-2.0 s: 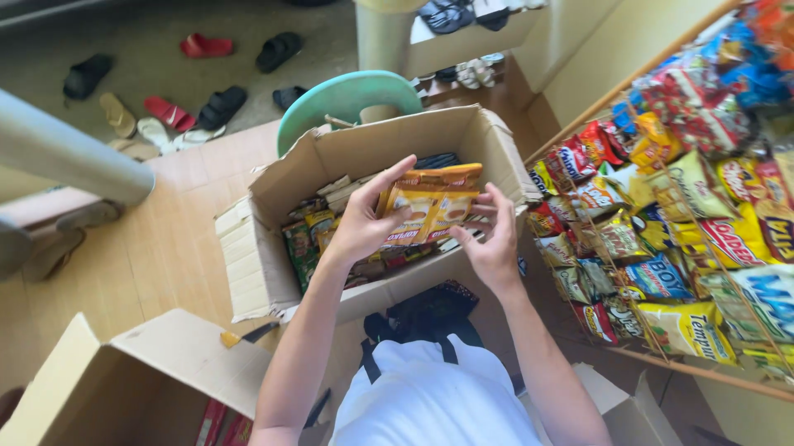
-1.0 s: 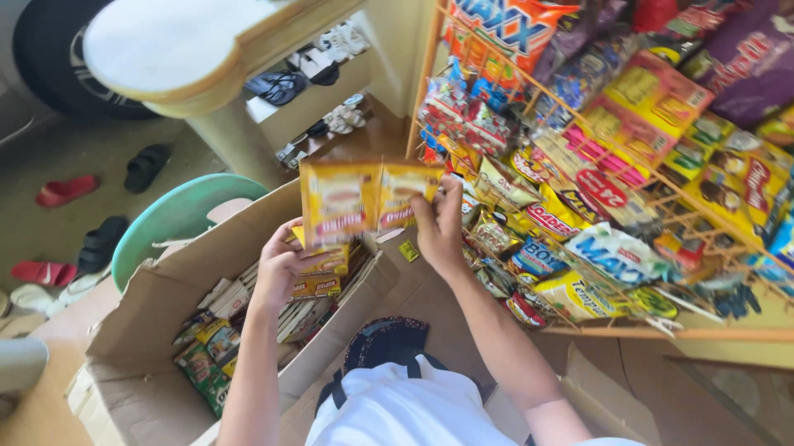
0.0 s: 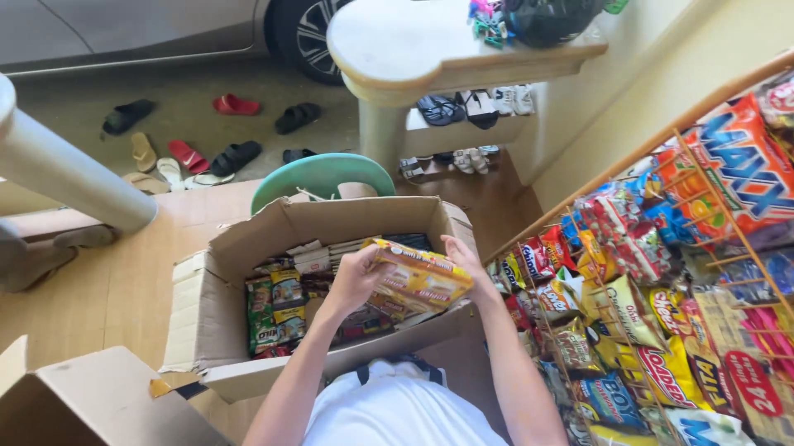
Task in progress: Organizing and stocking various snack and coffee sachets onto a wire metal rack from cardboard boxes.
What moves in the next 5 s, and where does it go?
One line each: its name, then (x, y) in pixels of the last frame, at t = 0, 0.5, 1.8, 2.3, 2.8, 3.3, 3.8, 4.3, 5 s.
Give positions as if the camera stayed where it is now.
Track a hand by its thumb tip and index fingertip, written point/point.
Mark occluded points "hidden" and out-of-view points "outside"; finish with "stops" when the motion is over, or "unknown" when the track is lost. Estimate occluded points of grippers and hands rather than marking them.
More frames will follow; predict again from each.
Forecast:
yellow Kopiko Brown coffee sachet strip: (416, 279) (411, 244) (405, 264) (393, 240) (391, 227) (366, 188) (361, 224) (394, 245) (395, 247)
left hand: (392, 267)/(388, 261) (388, 233)/(384, 223) (397, 250)/(398, 243) (391, 249)/(367, 202) (377, 218)/(367, 205) (332, 144)/(318, 131) (321, 181)/(314, 169) (352, 238)/(358, 211) (364, 239)/(370, 228)
right hand: (450, 241)/(441, 236) (448, 255)/(439, 229) (424, 251)/(419, 239) (422, 221)/(419, 215) (430, 230)/(446, 180) (402, 286)/(398, 280) (428, 293)/(416, 284) (434, 236)/(427, 224) (424, 221)/(443, 203)

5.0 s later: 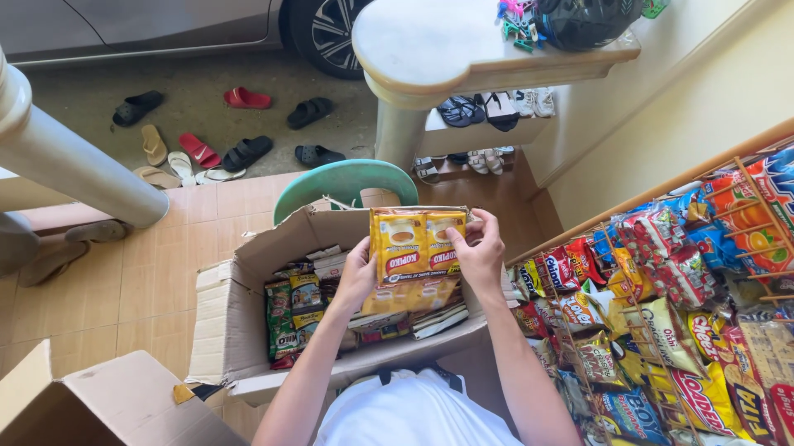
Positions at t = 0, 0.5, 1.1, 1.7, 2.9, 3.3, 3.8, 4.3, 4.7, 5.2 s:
yellow Kopiko Brown coffee sachet strip: (417, 258) (418, 229) (432, 263) (517, 329) outside outside outside outside outside outside
left hand: (384, 249)/(390, 237) (428, 295)/(432, 256) (391, 279)/(392, 241) (483, 283)/(499, 272) outside outside outside outside outside outside
right hand: (448, 233)/(467, 214) (424, 254)/(428, 241) (492, 243)/(463, 236) (588, 337)/(584, 319) outside outside outside outside outside outside

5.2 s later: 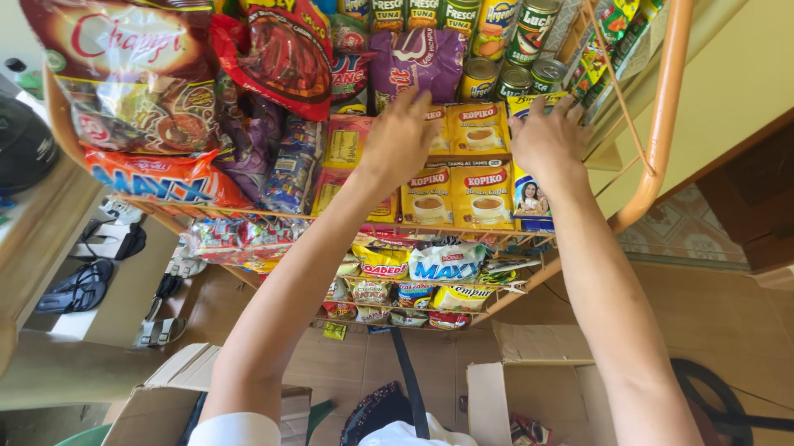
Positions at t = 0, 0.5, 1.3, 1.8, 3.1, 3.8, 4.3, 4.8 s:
red snack bag: (277, 56) (276, 64) (386, 32) (539, 1) (545, 14) outside (540, 67) hidden
left hand: (437, 124)/(427, 94) (315, 131)/(251, 69) (404, 92)/outside (515, 48)/outside (545, 35)/outside (538, 31)/outside (371, 191)/(325, 110) outside
right hand: (512, 116)/(543, 95) (353, 56)/outside (422, 71)/outside (539, 43)/outside (575, 25)/outside (553, 51)/outside (353, 313)/(362, 281) outside

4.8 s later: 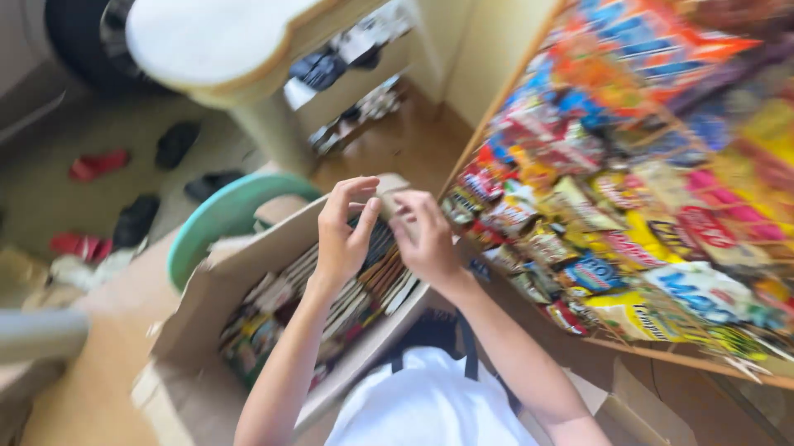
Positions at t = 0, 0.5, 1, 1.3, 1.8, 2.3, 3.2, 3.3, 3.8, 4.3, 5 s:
cream Kopiko Blanca sachet strip bundle: hidden (321, 302) (327, 302) (332, 300) (310, 305) (305, 301) (271, 265) (265, 277) (285, 300) (294, 300) (285, 249)
left hand: (377, 201)/(374, 181) (301, 298)/(296, 293) (303, 321)/(299, 317) (301, 323)/(296, 318) (275, 310)/(300, 313) (282, 307)/(284, 309) (272, 301)/(270, 289) (258, 299)/(254, 284) (229, 305)/(218, 284) (254, 311)/(250, 277) (263, 314)/(284, 331)
right hand: (391, 222)/(395, 198) (327, 281)/(326, 274) (364, 307)/(361, 299) (373, 299)/(368, 295) (318, 283)/(317, 280) (327, 266)/(321, 250) (287, 217)/(291, 218) (281, 227)/(287, 223) (329, 270)/(321, 245) (327, 300)/(317, 278) (297, 251)/(287, 239)

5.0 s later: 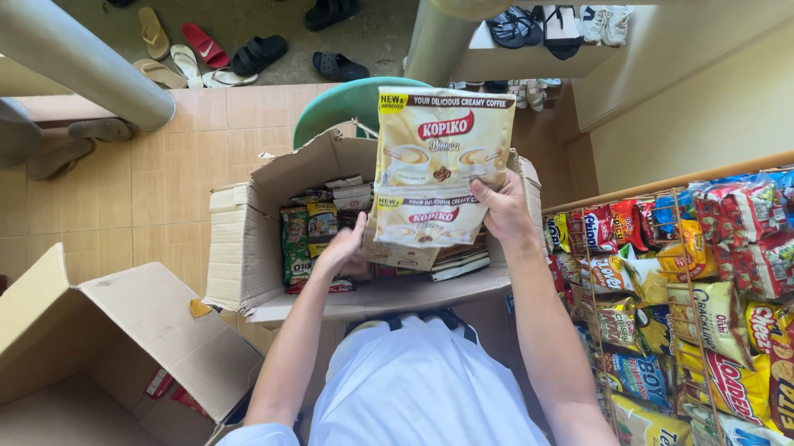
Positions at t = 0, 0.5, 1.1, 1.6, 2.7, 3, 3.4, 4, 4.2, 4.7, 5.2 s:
cream Kopiko Blanca sachet strip bundle: (438, 171) (416, 210) (402, 241) (402, 236) (379, 198) (400, 227) (407, 215) (386, 209) (331, 195) (238, 233) (204, 240)
left hand: (363, 209)/(360, 235) (373, 214)/(382, 198) (386, 235)/(388, 221) (384, 237)/(384, 221) (339, 191)/(353, 167) (372, 238)/(376, 205) (385, 233)/(366, 195) (348, 201)/(364, 206) (299, 192)/(324, 184) (231, 187)/(232, 167) (201, 182)/(187, 163)
right hand: (475, 182)/(468, 166) (447, 202)/(439, 193) (453, 222)/(437, 224) (552, 365)/(527, 381) (429, 241)/(420, 238) (463, 196)/(428, 198) (434, 213)/(426, 198) (405, 216)/(404, 204) (348, 245)/(357, 222) (354, 297)/(350, 212) (360, 270)/(364, 246)

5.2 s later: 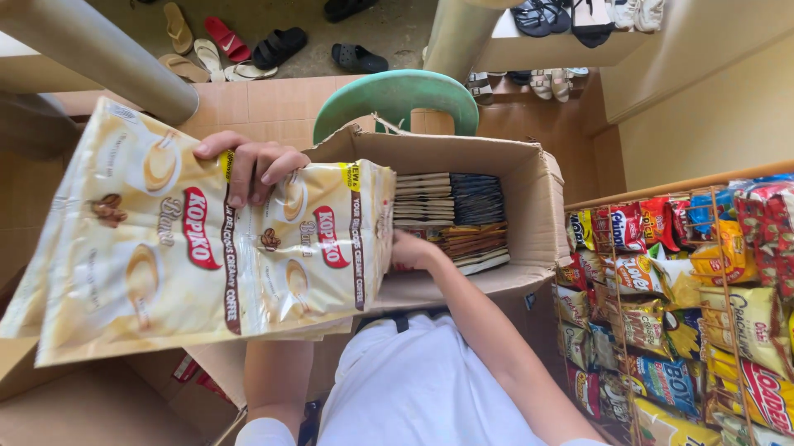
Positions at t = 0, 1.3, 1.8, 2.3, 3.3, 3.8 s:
cream Kopiko Blanca sachet strip bundle: (217, 235) (253, 210) (325, 220) (404, 203) (633, 291) outside
single cream Kopiko Blanca twin sachet: hidden (316, 187) (363, 249) hidden hidden hidden
left hand: (214, 176)/(199, 156) (312, 164)/(326, 147) (344, 167)/(366, 150) (365, 158)/(370, 180) (595, 251)/(613, 218) outside
right hand: (373, 263)/(378, 238) (339, 192)/(318, 185) (365, 235)/(373, 259) (396, 234)/(420, 198) (691, 327)/(694, 293) outside

